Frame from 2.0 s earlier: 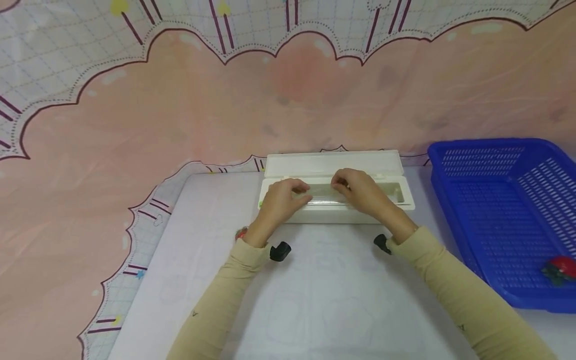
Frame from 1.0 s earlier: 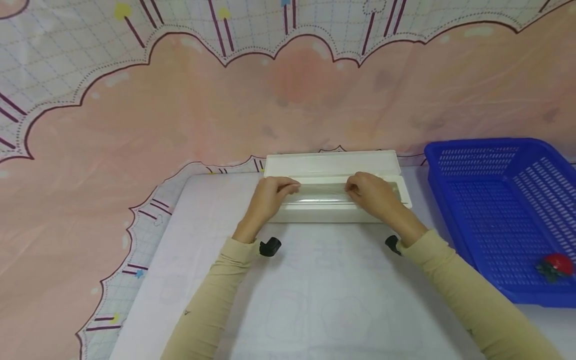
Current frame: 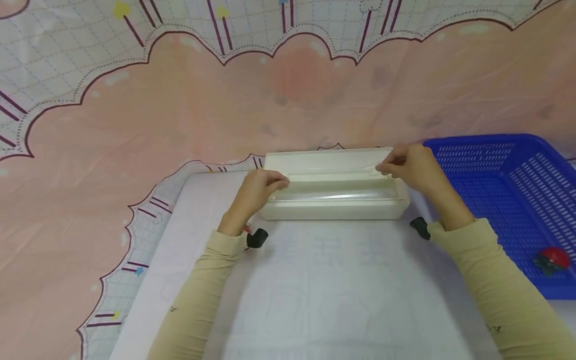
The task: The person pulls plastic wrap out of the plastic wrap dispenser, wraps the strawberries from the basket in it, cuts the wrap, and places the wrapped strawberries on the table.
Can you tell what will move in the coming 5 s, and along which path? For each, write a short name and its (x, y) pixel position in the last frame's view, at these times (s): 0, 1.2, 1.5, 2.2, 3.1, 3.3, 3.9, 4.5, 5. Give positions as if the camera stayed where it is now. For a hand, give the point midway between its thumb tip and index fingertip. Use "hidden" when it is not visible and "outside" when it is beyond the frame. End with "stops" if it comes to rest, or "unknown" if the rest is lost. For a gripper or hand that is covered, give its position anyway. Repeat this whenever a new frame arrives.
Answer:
clear plastic wrap: (333, 186) (331, 174) (331, 170) (332, 164) (334, 154) (334, 153) (338, 163) (341, 152) (341, 155)
left hand: (284, 183) (272, 158) (271, 153) (268, 144) (262, 131) (261, 128) (260, 143) (252, 128) (247, 131)
right hand: (372, 170) (380, 152) (383, 144) (388, 132) (400, 113) (405, 107) (413, 124) (432, 100) (432, 103)

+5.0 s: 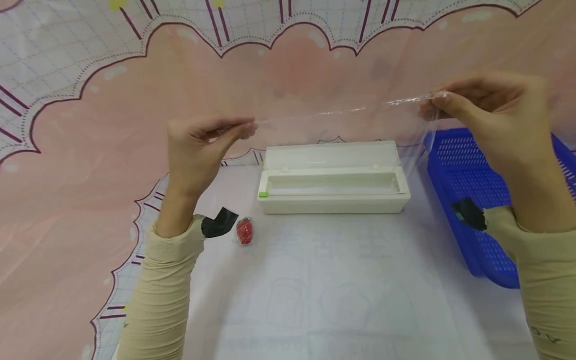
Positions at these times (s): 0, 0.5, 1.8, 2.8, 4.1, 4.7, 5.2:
clear plastic wrap: (339, 148) (341, 158) (341, 241) (336, 255) stops
left hand: (245, 124) (248, 137) (261, 275) (281, 304) (281, 314) (279, 312) (281, 298)
right hand: (433, 93) (438, 111) (425, 269) (392, 304) (386, 315) (384, 312) (379, 302)

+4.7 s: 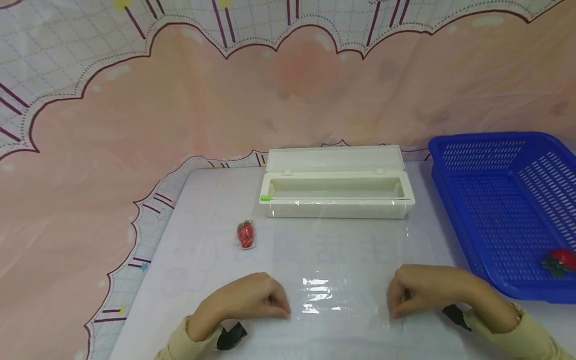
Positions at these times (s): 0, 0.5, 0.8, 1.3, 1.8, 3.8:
left hand: (281, 318) (284, 304) (282, 293) (281, 304) stops
right hand: (389, 320) (384, 309) (381, 296) (398, 276) (434, 257) unknown

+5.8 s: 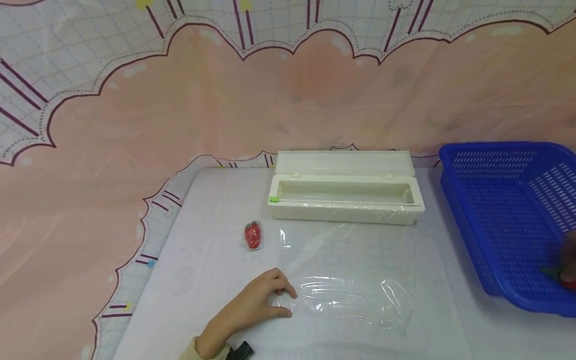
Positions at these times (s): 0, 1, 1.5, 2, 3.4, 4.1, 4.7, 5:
red strawberry with leafy green stem: hidden hidden hidden (527, 227) (434, 231) (387, 247) (350, 274) (339, 279)

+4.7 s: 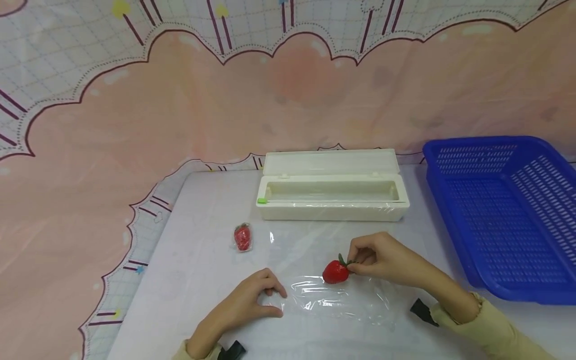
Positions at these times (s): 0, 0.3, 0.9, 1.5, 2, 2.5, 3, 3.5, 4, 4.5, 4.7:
red strawberry with leafy green stem: (336, 272) (325, 277) (323, 281) (327, 286) stops
left hand: (278, 305) (278, 306) (278, 305) (278, 305) (278, 306) (275, 312) (270, 314) (268, 309) (266, 304) stops
right hand: (344, 270) (333, 277) (333, 282) (340, 290) (351, 293) (369, 319) (376, 328) (379, 321) (378, 314) (380, 303) (382, 301)

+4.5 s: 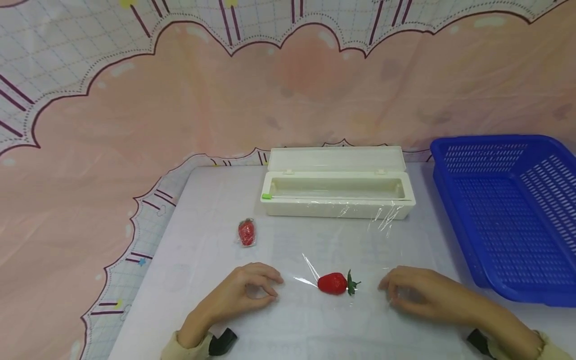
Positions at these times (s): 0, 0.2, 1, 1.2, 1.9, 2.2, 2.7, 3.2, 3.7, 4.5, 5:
left hand: (269, 300) (269, 299) (271, 277) (273, 274) (275, 267) (275, 265) (277, 266) (276, 267) (274, 265) (327, 287) (333, 286)
right hand: (384, 301) (387, 299) (383, 279) (381, 276) (380, 266) (379, 263) (377, 266) (378, 268) (382, 267) (384, 268) (387, 265)

